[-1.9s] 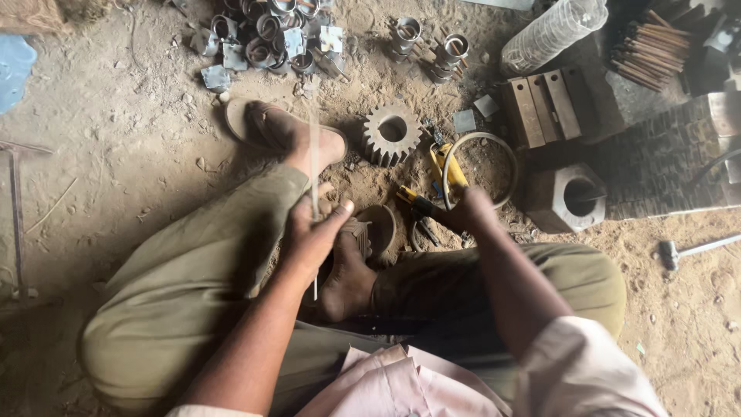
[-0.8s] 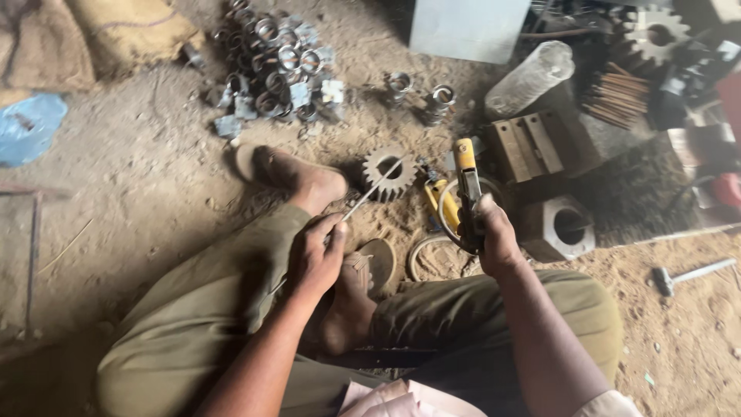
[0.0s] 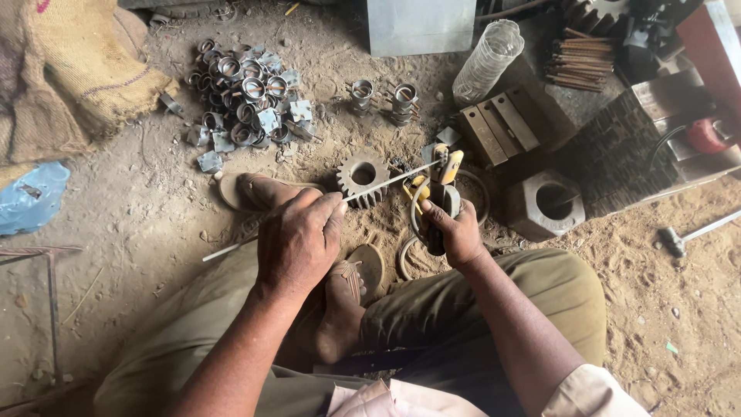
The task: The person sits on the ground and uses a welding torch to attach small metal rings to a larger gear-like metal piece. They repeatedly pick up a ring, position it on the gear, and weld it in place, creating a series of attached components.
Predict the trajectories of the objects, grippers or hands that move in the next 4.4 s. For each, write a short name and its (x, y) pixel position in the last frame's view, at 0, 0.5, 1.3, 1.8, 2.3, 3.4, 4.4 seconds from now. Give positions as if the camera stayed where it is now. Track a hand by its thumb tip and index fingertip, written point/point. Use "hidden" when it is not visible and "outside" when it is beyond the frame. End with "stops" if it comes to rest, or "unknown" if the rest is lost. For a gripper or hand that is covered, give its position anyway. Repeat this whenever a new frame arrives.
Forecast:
yellow and black electrode holder: (443, 197) (440, 195) (390, 219) (391, 221) (396, 215) (563, 209) (533, 205)
long gray welding rod: (324, 208) (324, 204) (301, 197) (306, 196) (309, 194) (527, 109) (481, 124)
metal ring with cross pin: (361, 89) (361, 89) (361, 89) (361, 89) (361, 89) hidden (340, 169)
left hand: (341, 206)/(336, 199) (346, 199)/(340, 193) (297, 198)/(286, 196) (301, 198)/(288, 192) (298, 194)/(282, 190) (391, 107)/(396, 59) (350, 175)/(333, 139)
right hand: (424, 202)/(425, 211) (417, 203)/(422, 211) (375, 276)/(391, 209) (382, 266)/(391, 212) (382, 270)/(393, 207) (539, 218)/(537, 210) (510, 216)/(511, 217)

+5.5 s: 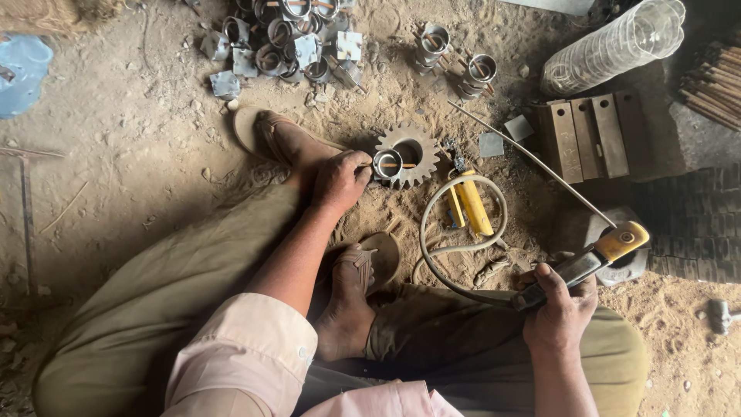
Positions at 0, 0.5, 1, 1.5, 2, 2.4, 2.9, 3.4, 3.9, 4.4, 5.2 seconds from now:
yellow and black electrode holder: (585, 264) (520, 252) (494, 246) (521, 241) (503, 243) (513, 250) (528, 276) (528, 272) (525, 270) (523, 270) (529, 267)
long gray welding rod: (535, 159) (493, 177) (494, 179) (494, 181) (494, 183) (502, 187) (491, 194) (494, 196) (491, 196) (489, 195) (498, 191)
metal ring with cross pin: (388, 164) (397, 162) (398, 161) (392, 156) (397, 158) (398, 153) stops
left hand: (369, 169)/(367, 161) (388, 185)/(383, 161) (388, 189)/(386, 157) (384, 191)/(382, 152) (383, 191)/(382, 150) (378, 186)/(384, 147) stops
right hand: (544, 268)/(558, 257) (484, 267)/(517, 243) (465, 268)/(487, 255) (489, 253)/(509, 242) (477, 270)/(509, 245) (482, 276)/(518, 248) (486, 295)/(511, 276) (485, 291)/(514, 271) (484, 291)/(510, 272) (483, 293)/(508, 274) (490, 285)/(514, 271)

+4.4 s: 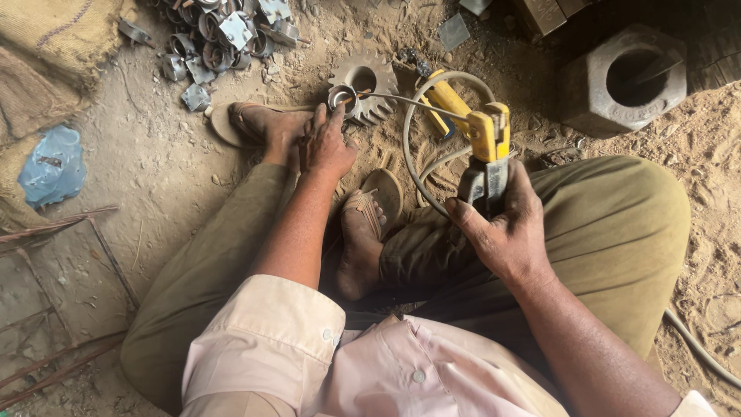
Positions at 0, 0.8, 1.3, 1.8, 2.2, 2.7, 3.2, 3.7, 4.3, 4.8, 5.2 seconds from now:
yellow and black electrode holder: (487, 162) (493, 155) (486, 156) (492, 155) (508, 145) (505, 148) (491, 152) (506, 149) (486, 154) (501, 150) (491, 151)
long gray welding rod: (416, 102) (421, 93) (420, 101) (422, 99) (440, 95) (427, 89) (423, 97) (436, 85) (419, 98) (431, 90) (417, 94)
right hand: (452, 204)/(477, 173) (456, 194)/(481, 167) (450, 198)/(473, 165) (455, 196)/(476, 161) (473, 181)/(486, 158) (464, 187)/(486, 158) (455, 196)/(476, 159) (459, 189)/(485, 155) (451, 194)/(472, 159) (457, 191)/(483, 162) (452, 191)/(474, 163)

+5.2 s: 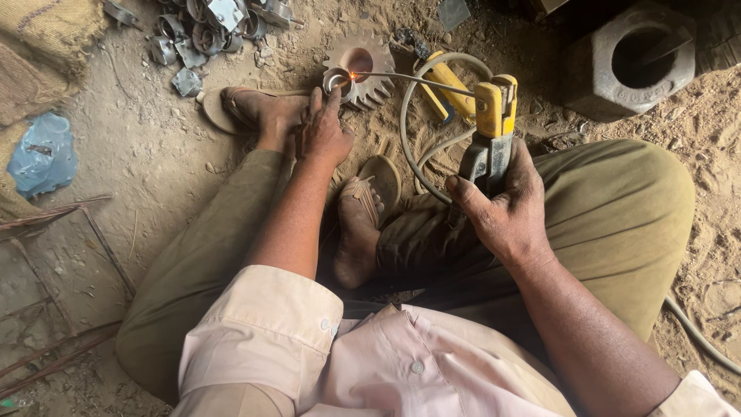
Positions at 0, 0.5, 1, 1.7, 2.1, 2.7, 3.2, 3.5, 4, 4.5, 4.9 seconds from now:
yellow and black electrode holder: (492, 138) (498, 138) (495, 138) (528, 125) (530, 124) (524, 121) (527, 123) (547, 119) (529, 118) (528, 118) (544, 124)
long gray welding rod: (415, 79) (420, 81) (426, 84) (456, 71) (445, 66) (450, 71) (447, 73) (475, 53) (445, 66) (447, 67) (455, 56)
left hand: (346, 131)/(332, 84) (349, 132)/(334, 83) (349, 132)/(336, 85) (348, 130)/(336, 84) (345, 137)/(334, 83) (351, 127)/(338, 83) (353, 122)/(340, 82) (348, 131)/(336, 82) (348, 132)/(333, 83) (351, 130)/(336, 82) (334, 113)/(324, 75)
right hand: (452, 180)/(475, 151) (462, 184)/(479, 156) (458, 180)/(478, 139) (497, 157)/(503, 133) (497, 155)/(507, 143) (493, 153)/(502, 142) (499, 145)/(503, 139) (515, 137)/(525, 138) (497, 145)/(498, 122) (496, 144)/(500, 123) (509, 150)/(517, 142)

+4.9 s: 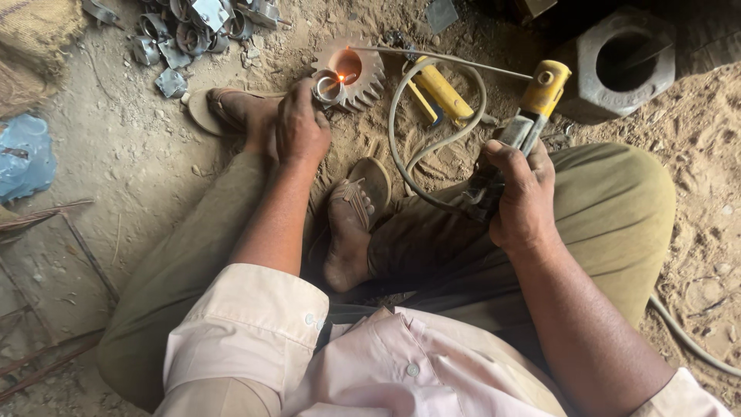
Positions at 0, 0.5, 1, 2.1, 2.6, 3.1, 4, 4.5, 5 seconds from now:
yellow and black electrode holder: (528, 123) (418, 209) (339, 289) (341, 279) (330, 288) (332, 284) (332, 288) (339, 280) (343, 279)
long gray welding rod: (442, 57) (329, 134) (270, 229) (282, 223) (266, 224) (271, 220) (269, 228) (277, 224) (278, 220)
left hand: (319, 114)/(308, 76) (199, 169)/(211, 187) (153, 294)/(208, 291) (149, 306)/(194, 305) (144, 311)/(190, 304) (145, 309)/(190, 303) (148, 316)/(199, 307) (147, 315)/(197, 307) (152, 310)/(200, 304)
right hand: (496, 148)/(502, 141) (397, 249)/(408, 186) (357, 307)/(316, 270) (364, 294)/(318, 261) (349, 307)/(309, 271) (355, 305)/(315, 269) (354, 304)/(309, 273) (365, 297)/(315, 264) (360, 296)/(322, 260)

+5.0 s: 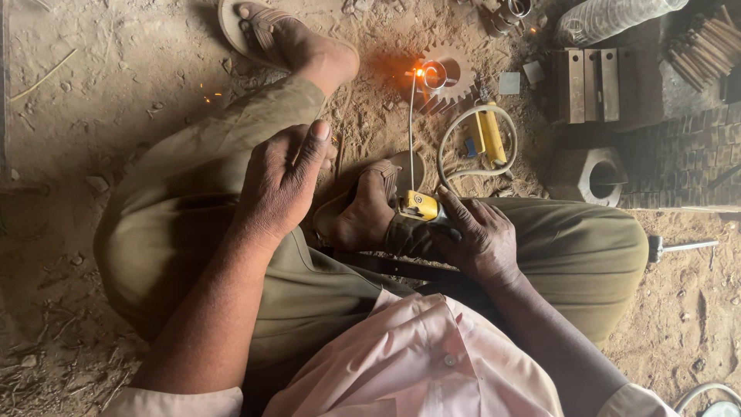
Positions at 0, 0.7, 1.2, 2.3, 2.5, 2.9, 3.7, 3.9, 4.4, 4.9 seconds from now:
yellow and black electrode holder: (441, 215) (572, 176) (653, 171) (639, 167) (634, 166) (632, 164) (630, 162) (624, 161) (618, 153) (598, 164)
long gray welding rod: (411, 132) (555, 74) (642, 57) (622, 65) (618, 66) (614, 65) (609, 67) (604, 67) (595, 61) (574, 77)
metal ring with cross pin: (433, 75) (433, 75) (433, 75) (433, 75) (433, 75) (437, 58) (431, 62) (430, 61) (436, 18) outside
short copper-colored rod: hidden hidden hidden (435, 56) (447, 65) (460, 70) (445, 66) (443, 66) (451, 16) outside
left hand: (324, 123)/(326, 154) (327, 130)/(324, 157) (359, 105)/(347, 123) (418, 68)/(416, 62) (433, 73)/(432, 69) (462, 85)/(469, 94) (446, 84)/(452, 88) (446, 83)/(450, 86) (450, 34)/(453, 42) outside
right hand: (436, 238)/(443, 190) (526, 188)/(559, 162) (618, 175)/(638, 159) (615, 169)/(628, 146) (609, 171)/(624, 148) (609, 166)/(622, 144) (610, 165)/(617, 144) (604, 167)/(613, 146) (595, 157)/(605, 142) (577, 172)/(587, 157)

